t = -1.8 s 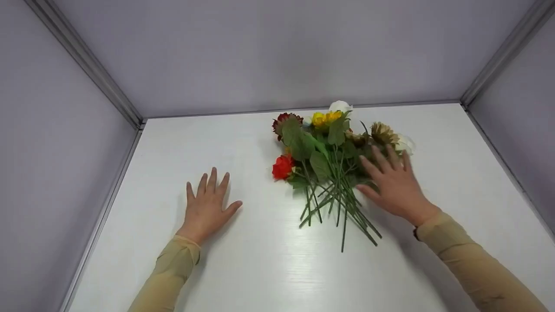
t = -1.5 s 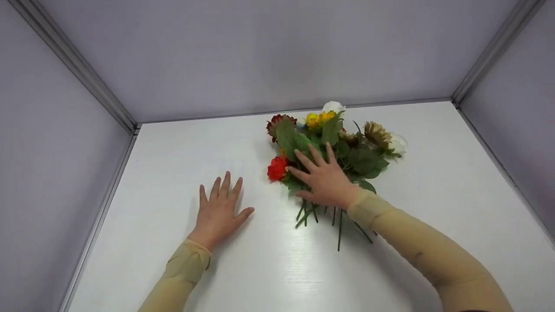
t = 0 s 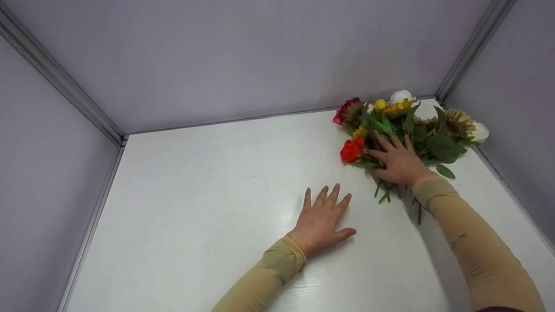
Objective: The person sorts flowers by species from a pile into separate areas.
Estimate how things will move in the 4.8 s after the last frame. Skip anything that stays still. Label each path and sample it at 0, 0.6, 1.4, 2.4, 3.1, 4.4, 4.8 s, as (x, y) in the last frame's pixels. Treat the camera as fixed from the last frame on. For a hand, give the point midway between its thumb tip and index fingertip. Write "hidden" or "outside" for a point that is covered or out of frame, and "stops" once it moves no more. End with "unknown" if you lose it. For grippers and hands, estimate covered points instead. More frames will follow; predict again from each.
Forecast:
dark red sunflower: (364, 133) (369, 138) (368, 132) (285, 156) (273, 158) (144, 182) (145, 179)
left hand: (352, 210) (353, 208) (335, 192) (292, 172) (278, 176) (142, 191) (146, 186)
right hand: (368, 159) (399, 171) (372, 173) (297, 202) (292, 206) (235, 221) (246, 212)

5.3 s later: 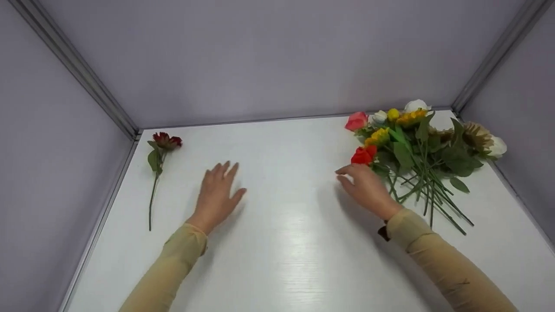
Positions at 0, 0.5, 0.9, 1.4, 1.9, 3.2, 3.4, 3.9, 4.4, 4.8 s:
yellow sunflower: (419, 146) (419, 146) (419, 146) (421, 149) (421, 143) (304, 165) (305, 165) (295, 164) (188, 160) (170, 170)
left hand: (242, 174) (345, 219) (390, 235) (398, 238) (387, 226) (305, 207) (304, 204) (290, 201) (176, 187) (158, 191)
right hand: (337, 175) (423, 157) (422, 159) (425, 160) (416, 150) (302, 169) (302, 170) (296, 171) (267, 185) (246, 198)

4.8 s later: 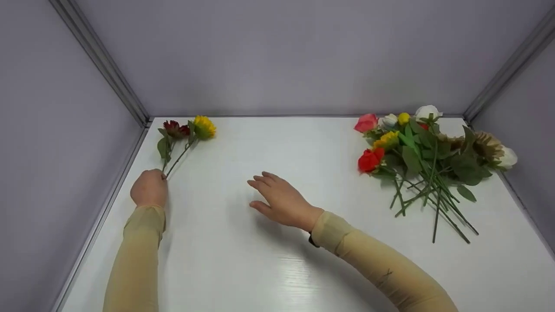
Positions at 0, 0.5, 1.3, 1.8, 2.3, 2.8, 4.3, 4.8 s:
white rose: (435, 152) (435, 152) (435, 152) (435, 152) (437, 153) (436, 154) (352, 147) (323, 150)
left hand: (166, 178) (166, 181) (258, 174) (357, 222) (393, 245) unknown
right hand: (252, 190) (254, 196) (341, 159) (433, 156) (434, 161) (433, 161) (350, 164) (320, 173)

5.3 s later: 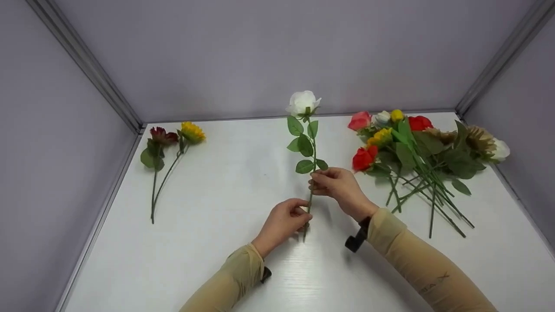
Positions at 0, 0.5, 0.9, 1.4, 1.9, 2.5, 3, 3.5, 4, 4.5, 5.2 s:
white rose: (312, 154) (282, 154) (241, 157) stops
beige sunflower: (460, 160) (460, 160) (460, 160) (460, 160) (460, 160) (460, 160) (460, 160) (457, 160) (455, 157) (461, 143) (391, 133)
left hand: (312, 210) (278, 200) (239, 192) (235, 193) (235, 186) (293, 190) (365, 225) (383, 239) (381, 240) unknown
right hand: (312, 175) (295, 176) (281, 182) unknown

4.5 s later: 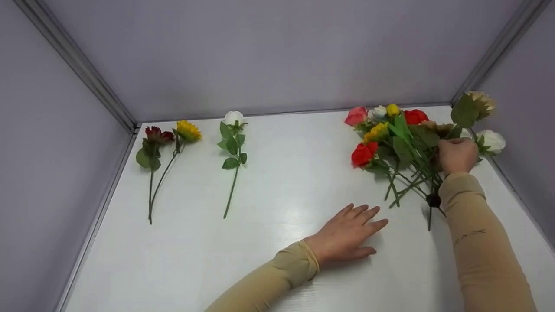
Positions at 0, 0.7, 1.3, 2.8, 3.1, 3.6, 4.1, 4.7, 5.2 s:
beige sunflower: (458, 137) (389, 129) (320, 151) (177, 159) (151, 169) (153, 174) stops
right hand: (439, 143) (379, 135) (317, 159) (252, 194) (235, 203) unknown

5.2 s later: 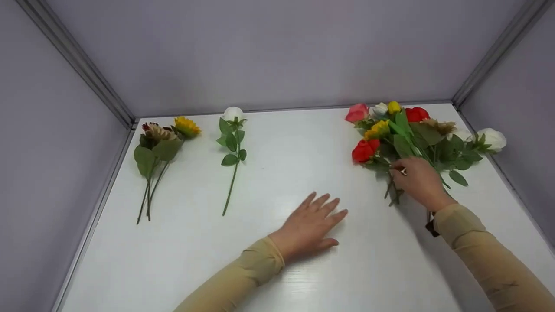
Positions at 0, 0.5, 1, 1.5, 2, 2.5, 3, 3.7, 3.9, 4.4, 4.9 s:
red rose: (395, 170) (396, 170) (396, 171) (372, 158) (331, 154) (323, 154) (302, 154) (241, 155) stops
left hand: (341, 224) (388, 243) (389, 243) (361, 217) (326, 204) (318, 202) (289, 194) (228, 181) (229, 182) (229, 178) (260, 166)
right hand: (390, 170) (404, 176) (402, 178) (375, 164) (328, 155) (320, 157) (305, 160) (263, 178) (262, 178) (272, 177) (307, 160)

